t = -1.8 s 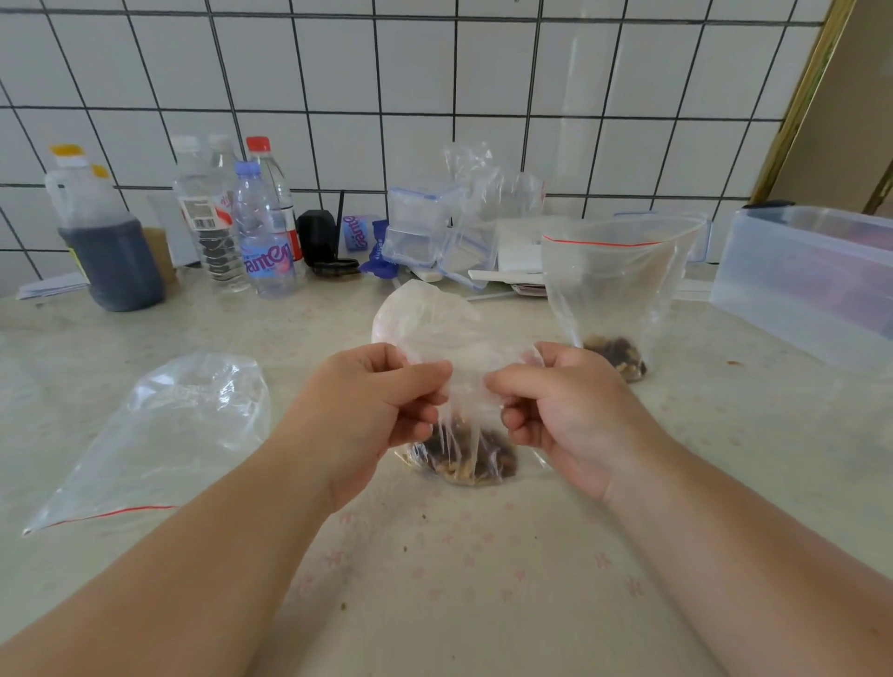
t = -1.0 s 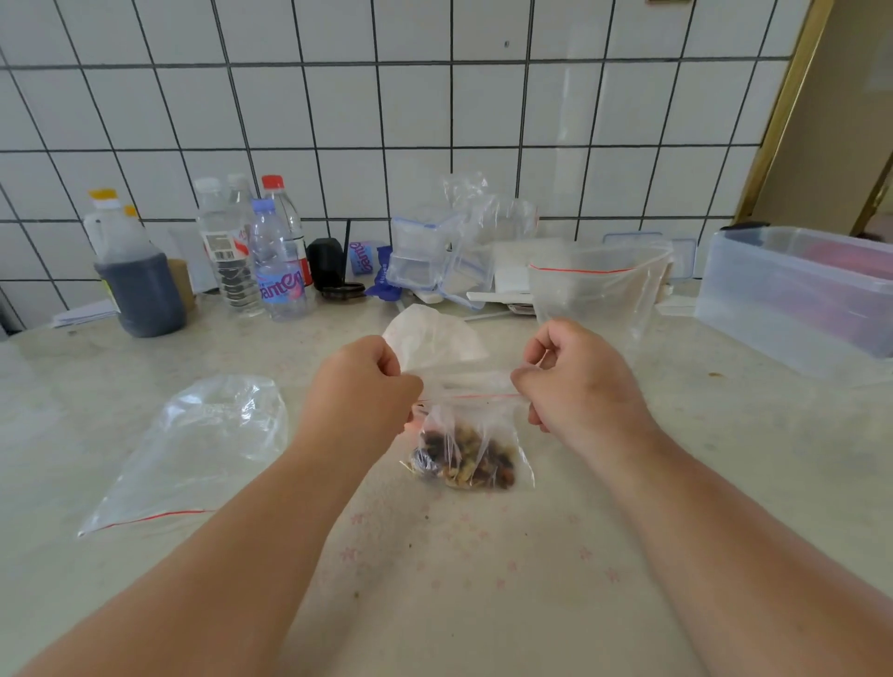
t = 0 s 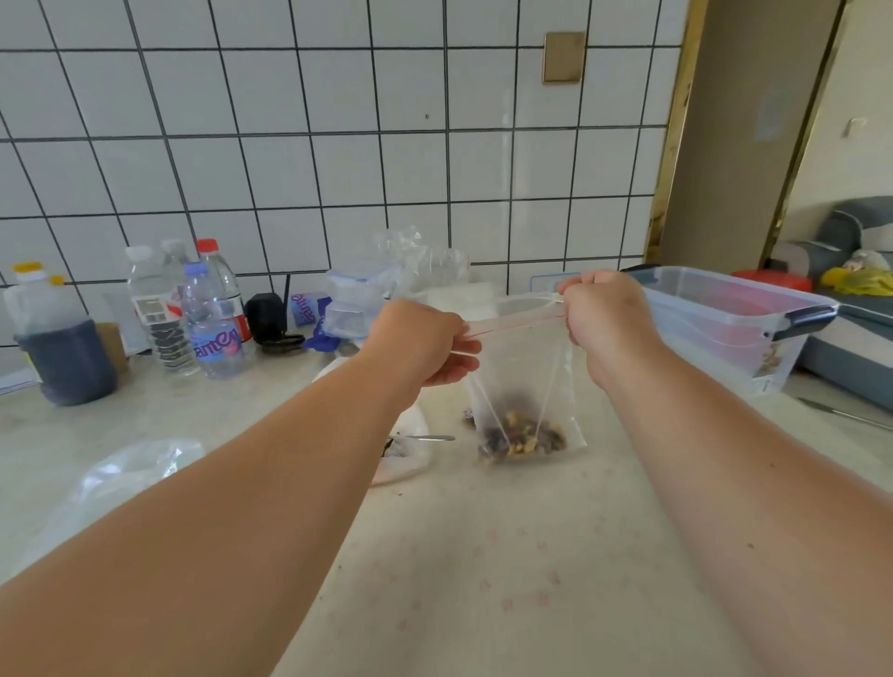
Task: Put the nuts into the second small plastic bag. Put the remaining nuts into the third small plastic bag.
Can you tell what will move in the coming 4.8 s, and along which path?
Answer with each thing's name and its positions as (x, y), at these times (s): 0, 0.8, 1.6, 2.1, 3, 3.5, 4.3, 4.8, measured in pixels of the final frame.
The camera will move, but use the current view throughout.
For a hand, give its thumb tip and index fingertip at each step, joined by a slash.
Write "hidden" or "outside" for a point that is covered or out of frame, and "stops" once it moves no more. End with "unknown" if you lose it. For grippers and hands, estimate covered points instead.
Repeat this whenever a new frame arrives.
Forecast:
clear zip bag with red seal: (523, 387) (503, 375) stops
clear zip bag with red seal: (112, 486) (112, 486) (59, 537) (208, 466) (330, 421) (344, 434) (333, 442) (344, 442)
left hand: (460, 332)/(465, 335) (353, 409)/(354, 388) (107, 579)/(133, 553) (235, 457)/(247, 453) (308, 446)/(313, 434) (325, 435)/(324, 435) (316, 433)/(317, 411) (331, 450)/(327, 431)
right hand: (572, 294)/(550, 289) (442, 408)/(447, 398) (158, 577)/(168, 556) (294, 453)/(277, 444) (429, 422)/(436, 423) (431, 437)/(428, 431) (422, 440)/(402, 413) (415, 444)/(405, 422)

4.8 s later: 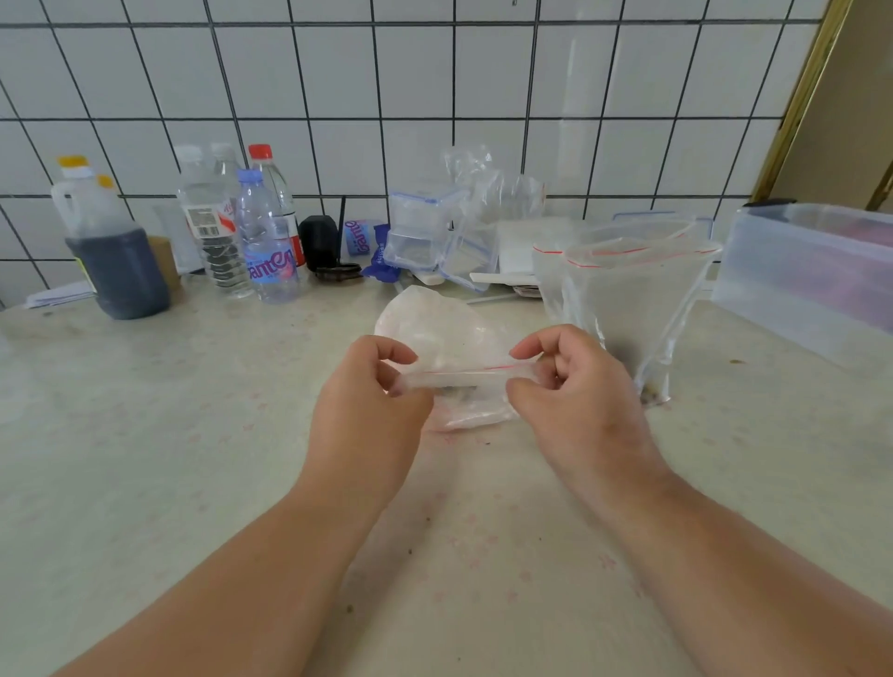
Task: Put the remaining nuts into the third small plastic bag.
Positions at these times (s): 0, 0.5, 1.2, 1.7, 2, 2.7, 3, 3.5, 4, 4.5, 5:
clear zip bag with red seal: (467, 374) (470, 374) (468, 373) (469, 372) (476, 368) (471, 372) (467, 376) (489, 369) (478, 388) (477, 420) (472, 427)
left hand: (414, 386)/(413, 363) (407, 368)/(387, 358) (398, 348)/(410, 352) (416, 373)/(407, 393) (437, 380)/(435, 374) (407, 365)/(436, 352) (433, 386)/(421, 389) (441, 379)/(454, 369) (416, 397)/(439, 390) (464, 405)/(447, 425) (408, 405)/(406, 401)
right hand: (519, 388)/(513, 360) (544, 359)/(556, 345) (542, 363)/(535, 360) (507, 367)/(562, 395) (544, 361)/(555, 354) (548, 369)/(538, 364) (497, 395)/(506, 387) (547, 384)/(549, 367) (537, 391)/(543, 367) (477, 402)/(491, 371) (530, 415)/(512, 383)

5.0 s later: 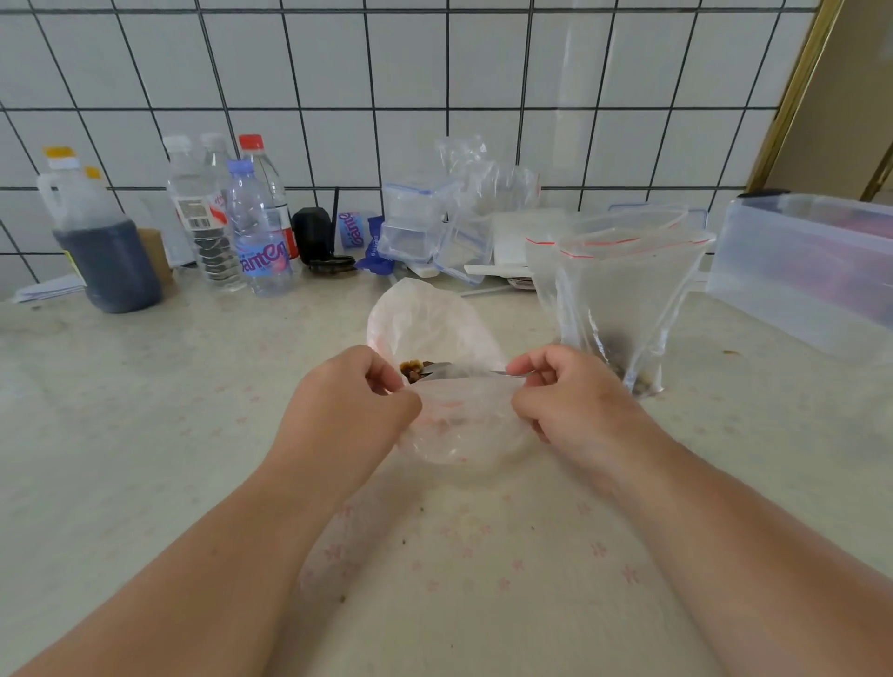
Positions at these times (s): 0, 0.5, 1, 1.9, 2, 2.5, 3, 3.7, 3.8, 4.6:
clear zip bag with red seal: (465, 417) (457, 444) (420, 456) (409, 451) (408, 451) (414, 454) (415, 455) (409, 458) (409, 459) (410, 470)
small metal spoon: (477, 371) (477, 371) (477, 371) (477, 371) (448, 365) (442, 349) (431, 331) (452, 360) (440, 362) (428, 360)
left hand: (401, 397)/(399, 393) (393, 407)/(366, 428) (393, 400)/(374, 423) (383, 374)/(383, 401) (377, 381)/(379, 405) (370, 385)/(367, 415) (370, 382)/(369, 411) (370, 388)/(381, 412) (371, 387)/(382, 412) (369, 389)/(359, 422)
right hand: (523, 405)/(505, 375) (489, 431)/(479, 386) (440, 433)/(443, 394) (519, 368)/(503, 346) (522, 368)/(505, 342) (507, 360)/(496, 363) (504, 324)/(496, 329) (516, 337)/(504, 353) (504, 339)/(490, 359) (522, 321)/(505, 343)

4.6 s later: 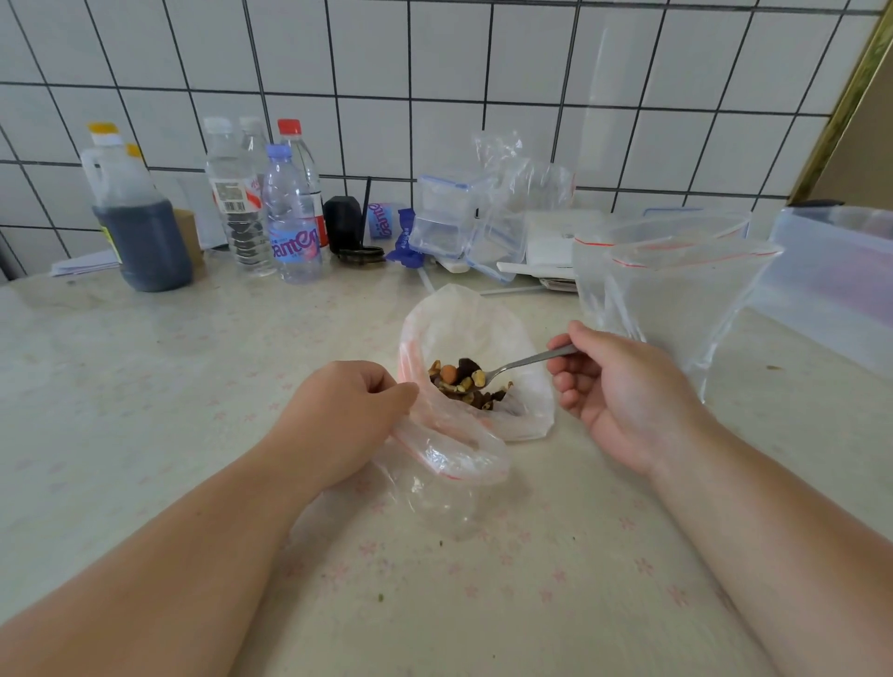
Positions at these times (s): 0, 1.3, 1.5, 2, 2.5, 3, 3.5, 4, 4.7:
small metal spoon: (522, 362) (529, 366) (533, 370) (525, 373) (513, 369) (497, 408) (540, 359) (516, 385) (504, 377)
right hand: (567, 323)/(549, 345) (565, 336)/(539, 348) (569, 341)/(546, 360) (562, 358)/(545, 363) (555, 338)/(538, 353) (525, 360)/(504, 387) (585, 332)/(559, 344) (542, 363)/(526, 373) (551, 340)/(536, 358)

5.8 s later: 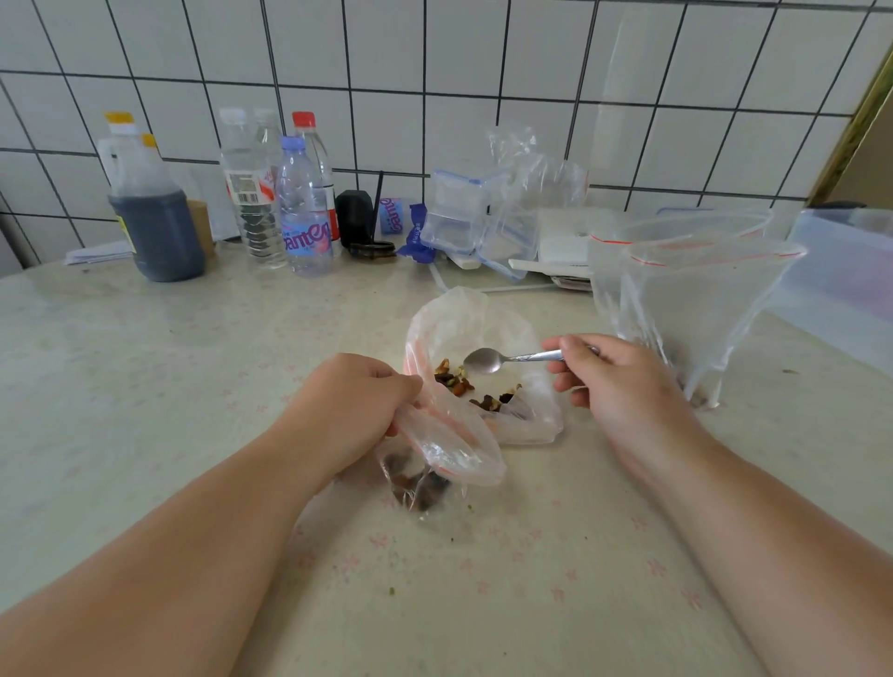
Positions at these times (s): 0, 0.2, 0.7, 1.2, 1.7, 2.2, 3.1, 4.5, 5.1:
clear zip bag with red seal: (438, 468) (438, 468) (439, 468) (438, 468) (444, 475) (455, 480) stops
white and pink plastic bag of nuts: (480, 367) (480, 367) (480, 367) (480, 367) (480, 367) (480, 367) (470, 335) (494, 354) (495, 349)
small metal spoon: (530, 357) (526, 368) (531, 379) (514, 384) (527, 418) (553, 384) (539, 356) (527, 381) (535, 363)
left hand: (412, 378)/(417, 409) (410, 379)/(416, 412) (415, 379)/(430, 403) (412, 376)/(416, 416) (419, 390)/(418, 416) (388, 347)/(391, 386) (404, 310)/(414, 326) (425, 332)/(434, 360) (435, 374)/(425, 403)
right hand: (564, 338)/(540, 344) (564, 340)/(539, 352) (561, 365)/(545, 370) (554, 344)/(537, 364) (552, 360)/(536, 396) (588, 317)/(575, 351) (583, 320)/(556, 329) (556, 364)/(540, 371) (579, 342)/(564, 351)

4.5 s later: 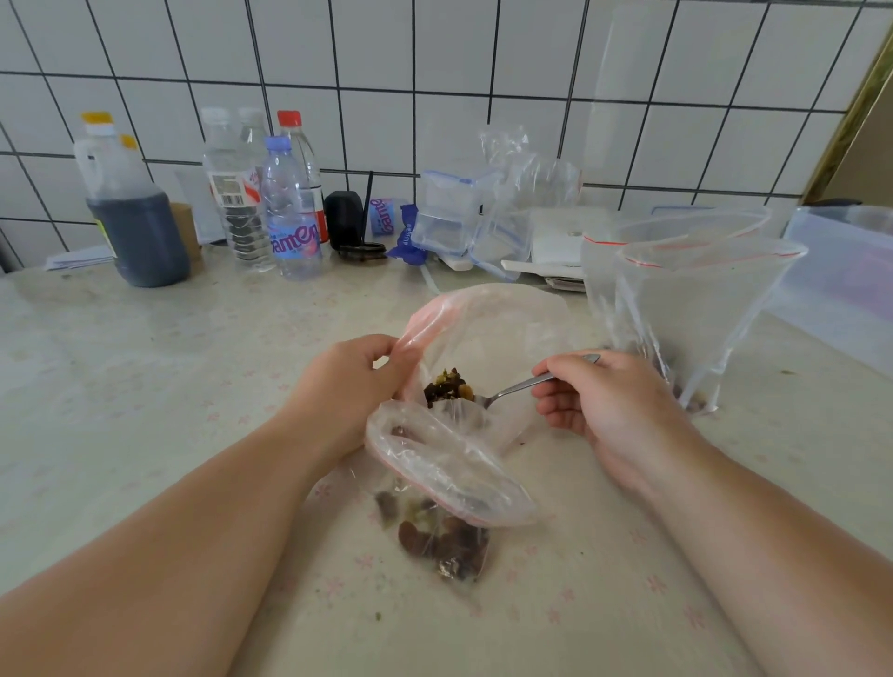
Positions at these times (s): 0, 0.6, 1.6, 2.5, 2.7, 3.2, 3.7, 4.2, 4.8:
small metal spoon: (520, 387) (529, 369) (555, 351) (526, 382) (522, 386) (521, 373) (515, 399) (504, 392) (534, 370)
left hand: (415, 338)/(424, 366) (425, 381)/(415, 411) (423, 377)/(415, 412) (419, 353)/(409, 393) (419, 353)/(407, 393) (427, 377)/(411, 415) (417, 360)/(412, 399) (433, 351)/(421, 386) (427, 395)/(431, 362)
right hand: (551, 369)/(534, 376) (574, 347)/(558, 356) (593, 333)/(569, 338) (556, 368)/(536, 374) (553, 372)/(535, 378) (567, 348)/(549, 363) (557, 354)/(529, 375) (523, 378)/(498, 384) (563, 352)/(540, 360)

